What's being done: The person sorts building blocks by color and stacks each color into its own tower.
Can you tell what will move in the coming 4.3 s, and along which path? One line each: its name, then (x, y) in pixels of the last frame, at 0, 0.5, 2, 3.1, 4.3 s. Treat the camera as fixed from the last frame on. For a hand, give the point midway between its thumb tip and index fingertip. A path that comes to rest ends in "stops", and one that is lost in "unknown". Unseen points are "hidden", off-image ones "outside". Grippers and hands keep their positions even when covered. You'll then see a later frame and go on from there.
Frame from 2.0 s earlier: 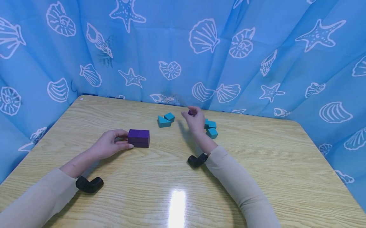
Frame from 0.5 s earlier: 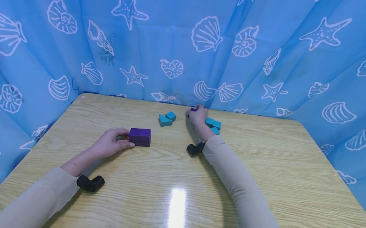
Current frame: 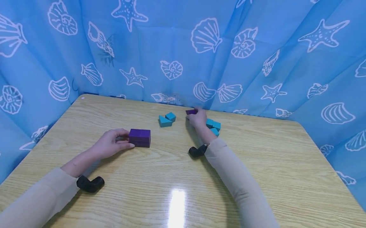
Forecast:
purple triangular block: (192, 111) (192, 112) (173, 111) (151, 119) (139, 129)
right hand: (194, 112) (194, 111) (176, 111) (155, 120) (143, 129)

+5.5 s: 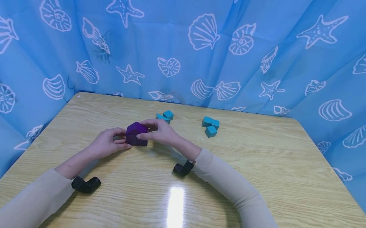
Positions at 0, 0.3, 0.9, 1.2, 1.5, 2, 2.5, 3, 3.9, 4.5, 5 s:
teal cube: (211, 131) (211, 131) (211, 131) (211, 131) (211, 131) (211, 131) (211, 131) (211, 131) (211, 131) (209, 132) (202, 134)
left hand: (135, 140) (133, 137) (137, 124) (145, 122) (156, 121) (174, 122) (188, 126) (199, 129) (209, 131) (209, 131) (202, 133)
right hand: (141, 130) (146, 128) (163, 125) (173, 123) (181, 122) (202, 123) (214, 124) (219, 128) (217, 130) (213, 131) (206, 133)

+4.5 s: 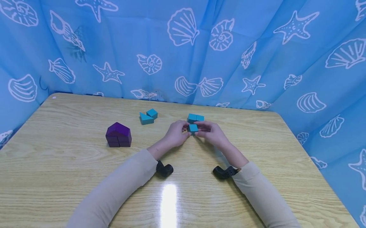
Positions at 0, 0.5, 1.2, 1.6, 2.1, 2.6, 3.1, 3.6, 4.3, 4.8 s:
teal cube: (193, 129) (186, 131) (171, 138) (168, 138) stops
left hand: (193, 128) (187, 130) (172, 138) stops
right hand: (198, 128) (190, 131) (176, 138) (173, 139) (173, 139) (186, 123) (198, 114) (196, 115) (195, 117) (197, 113)

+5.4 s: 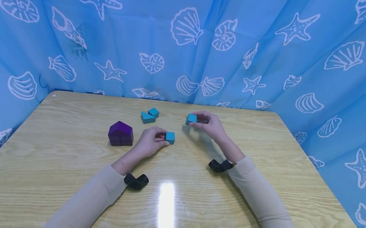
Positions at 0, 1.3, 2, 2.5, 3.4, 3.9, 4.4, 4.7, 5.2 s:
teal cube: (192, 119) (179, 138) stops
teal cube: (201, 118) (201, 118) (201, 118) (201, 118) (201, 118) (200, 119) (195, 122) (190, 122) (183, 125)
right hand: (194, 119) (182, 138) (184, 132) (200, 118) (205, 118) (205, 119) (200, 121) (196, 122) (188, 125)

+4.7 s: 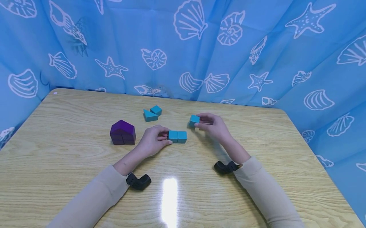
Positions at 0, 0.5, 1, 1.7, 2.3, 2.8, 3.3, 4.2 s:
teal cube: (194, 121) (187, 124) (180, 127) (174, 132) stops
right hand: (199, 120) (192, 123) (185, 127) (179, 130) (179, 130) (180, 125) (177, 114) (166, 108)

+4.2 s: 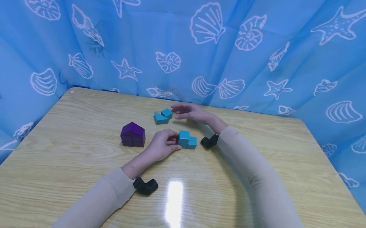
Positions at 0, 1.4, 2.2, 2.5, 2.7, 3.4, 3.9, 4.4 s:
teal cube: (167, 113) (175, 113) (192, 118) (198, 124) (198, 130) (195, 138) stops
right hand: (177, 112) (181, 111) (198, 118) (203, 125) (203, 131) (201, 139) (199, 139) unknown

